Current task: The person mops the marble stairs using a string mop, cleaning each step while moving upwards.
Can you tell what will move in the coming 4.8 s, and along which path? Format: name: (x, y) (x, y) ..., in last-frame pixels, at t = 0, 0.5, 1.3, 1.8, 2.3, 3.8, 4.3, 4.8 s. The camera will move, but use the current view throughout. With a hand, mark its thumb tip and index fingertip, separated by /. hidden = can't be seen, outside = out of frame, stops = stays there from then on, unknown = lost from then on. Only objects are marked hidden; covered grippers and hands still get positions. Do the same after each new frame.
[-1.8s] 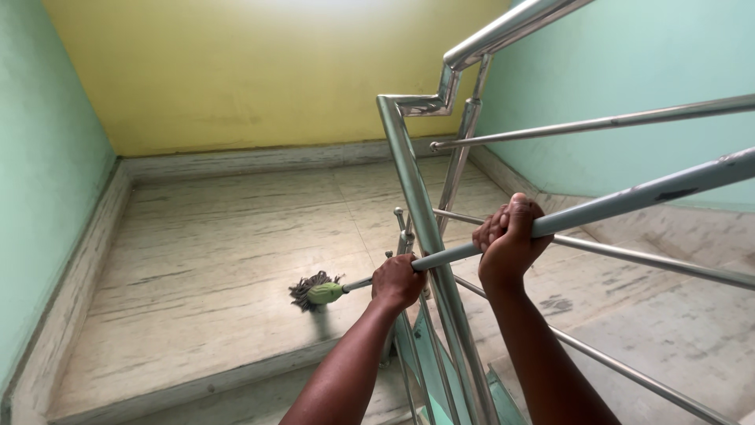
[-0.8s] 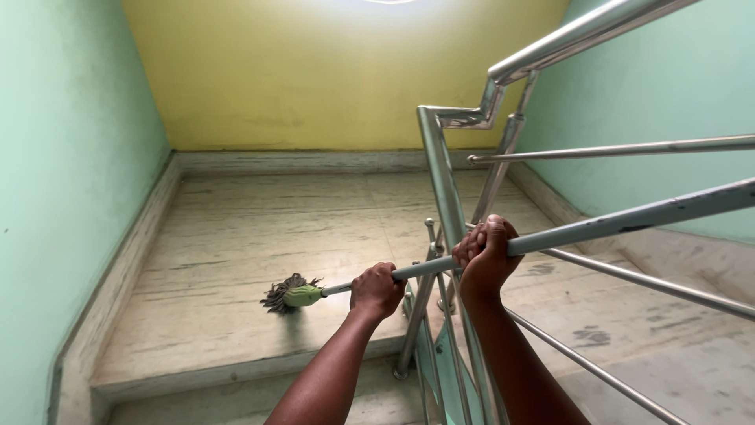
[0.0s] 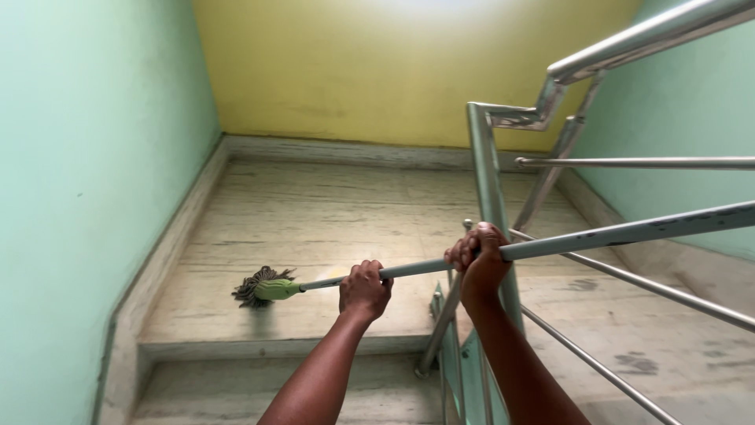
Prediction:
string mop with grey handle and green head: (408, 269) (338, 283) (317, 286) (392, 271) (518, 287) (359, 280) (443, 275) (519, 283)
left hand: (390, 276)/(381, 276) (323, 284)/(315, 280) (296, 279)/(293, 290) (369, 268)/(367, 279) (500, 282)/(496, 297) (337, 280)/(332, 287) (423, 274)/(422, 278) (503, 282)/(500, 284)
right hand: (484, 226)/(475, 248) (397, 256)/(391, 276) (373, 249)/(368, 271) (475, 221)/(466, 241) (650, 237)/(636, 263) (429, 238)/(416, 261) (531, 240)/(520, 253) (611, 246)/(594, 275)

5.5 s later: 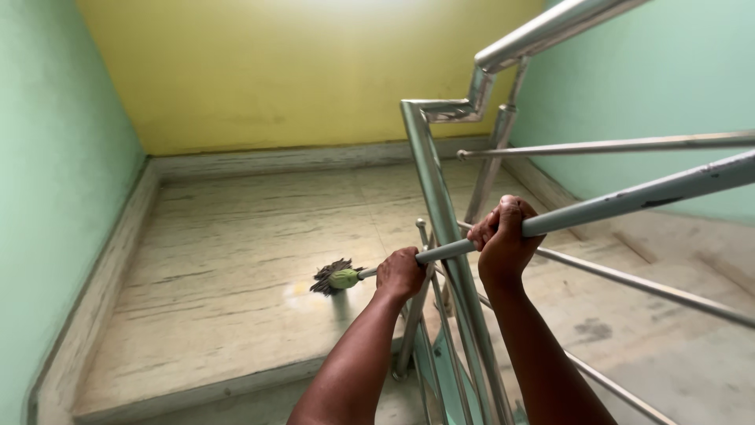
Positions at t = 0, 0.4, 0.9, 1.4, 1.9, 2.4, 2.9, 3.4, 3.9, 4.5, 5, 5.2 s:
string mop with grey handle and green head: (439, 253) (363, 266) (270, 297) (236, 302) (277, 254) (278, 257) (256, 257) (290, 228) (254, 265) (290, 227) (255, 253) (254, 257)
left hand: (424, 262)/(419, 267) (351, 270)/(344, 273) (258, 305)/(244, 302) (231, 296)/(229, 307) (272, 260)/(269, 274) (268, 257)/(268, 268) (246, 261)/(251, 265) (280, 239)/(280, 246) (252, 270)/(246, 270) (277, 238)/(276, 251) (247, 256)/(241, 265) (247, 264)/(238, 271)
right hand: (509, 196)/(501, 223) (420, 220)/(412, 243) (309, 256)/(315, 281) (255, 272)/(270, 293) (310, 199)/(312, 226) (311, 205)/(316, 234) (270, 233)/(275, 250) (320, 179)/(316, 203) (256, 253)/(273, 264) (311, 183)/(311, 201) (272, 238)/(273, 237) (269, 236)/(274, 241)

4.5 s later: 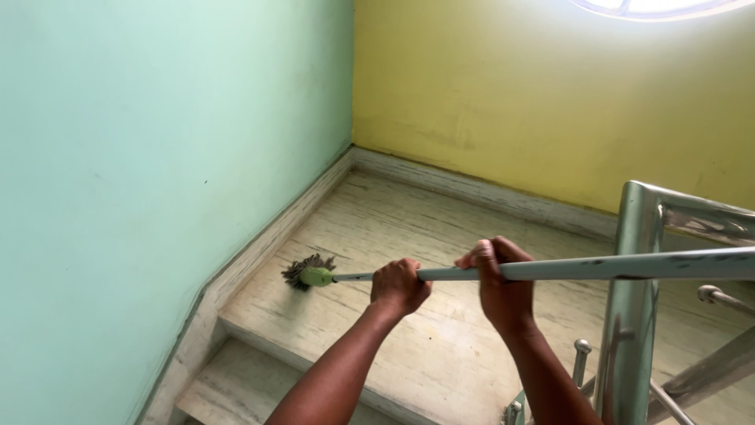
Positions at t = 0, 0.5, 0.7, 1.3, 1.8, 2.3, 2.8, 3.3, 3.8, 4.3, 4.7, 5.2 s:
string mop with grey handle and green head: (439, 274) (395, 282) (393, 285) (405, 288) (417, 267) (433, 268) (418, 266) (397, 285) (422, 286) (400, 286) (414, 283) (402, 269)
left hand: (422, 275)/(415, 288) (388, 276)/(379, 282) (385, 283)/(375, 287) (385, 286)/(383, 297) (400, 272)/(395, 276) (420, 262)/(418, 270) (395, 265)/(393, 276) (384, 275)/(380, 286) (394, 283)/(393, 293) (384, 284)/(381, 286) (396, 283)/(392, 287) (389, 269)/(387, 268)
right hand: (482, 244)/(473, 262) (417, 282)/(418, 280) (414, 278)/(417, 284) (439, 267)/(437, 280) (457, 239)/(450, 252) (483, 251)/(467, 268) (459, 243)/(446, 257) (422, 272)/(426, 293) (473, 259)/(460, 283) (427, 269)/(433, 288) (460, 260)/(455, 282) (432, 249)/(429, 265)

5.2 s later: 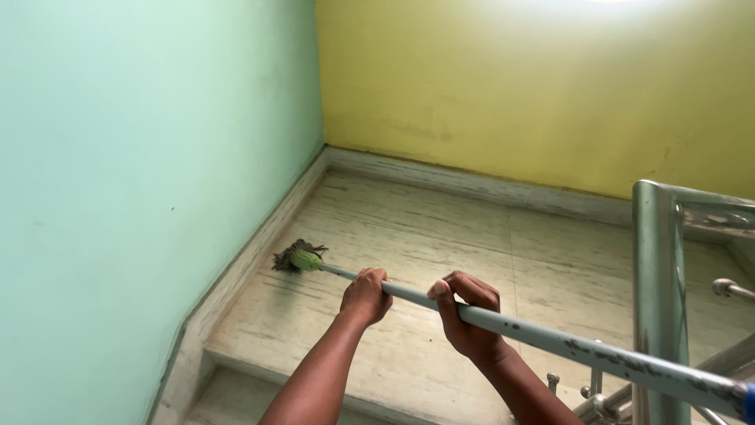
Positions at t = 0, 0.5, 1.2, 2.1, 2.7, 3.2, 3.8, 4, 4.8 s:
string mop with grey handle and green head: (403, 293) (403, 255) (394, 236) (383, 224) (458, 213) (403, 229) (401, 226) (394, 235) (452, 194)
left hand: (387, 286)/(384, 285) (389, 264)/(386, 268) (391, 241)/(386, 243) (388, 228)/(379, 238) (458, 229)/(444, 240) (404, 234)/(395, 240) (402, 237)/(388, 245) (396, 243)/(383, 255) (452, 213)/(435, 221)
right hand: (438, 281)/(436, 296) (440, 218)/(433, 246) (408, 217)/(410, 232) (401, 194)/(396, 220) (504, 154)/(496, 185) (427, 200)/(419, 225) (433, 180)/(432, 212) (424, 193)/(418, 222) (499, 137)/(497, 163)

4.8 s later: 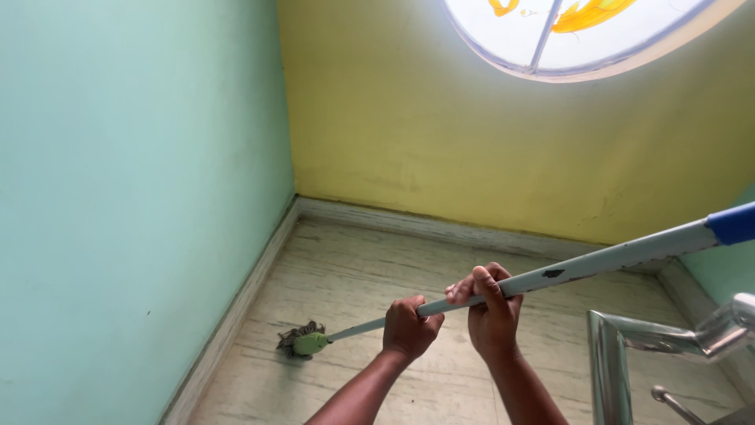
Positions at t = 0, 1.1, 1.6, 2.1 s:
string mop with grey handle and green head: (439, 307) (437, 309) (392, 329) (443, 325)
left hand: (437, 312)/(421, 323) (432, 314)/(414, 327) (390, 323)/(382, 329) (436, 327)/(427, 339)
right hand: (483, 270)/(482, 292) (474, 270)/(464, 284) (423, 304)/(416, 329) (499, 287)/(490, 315)

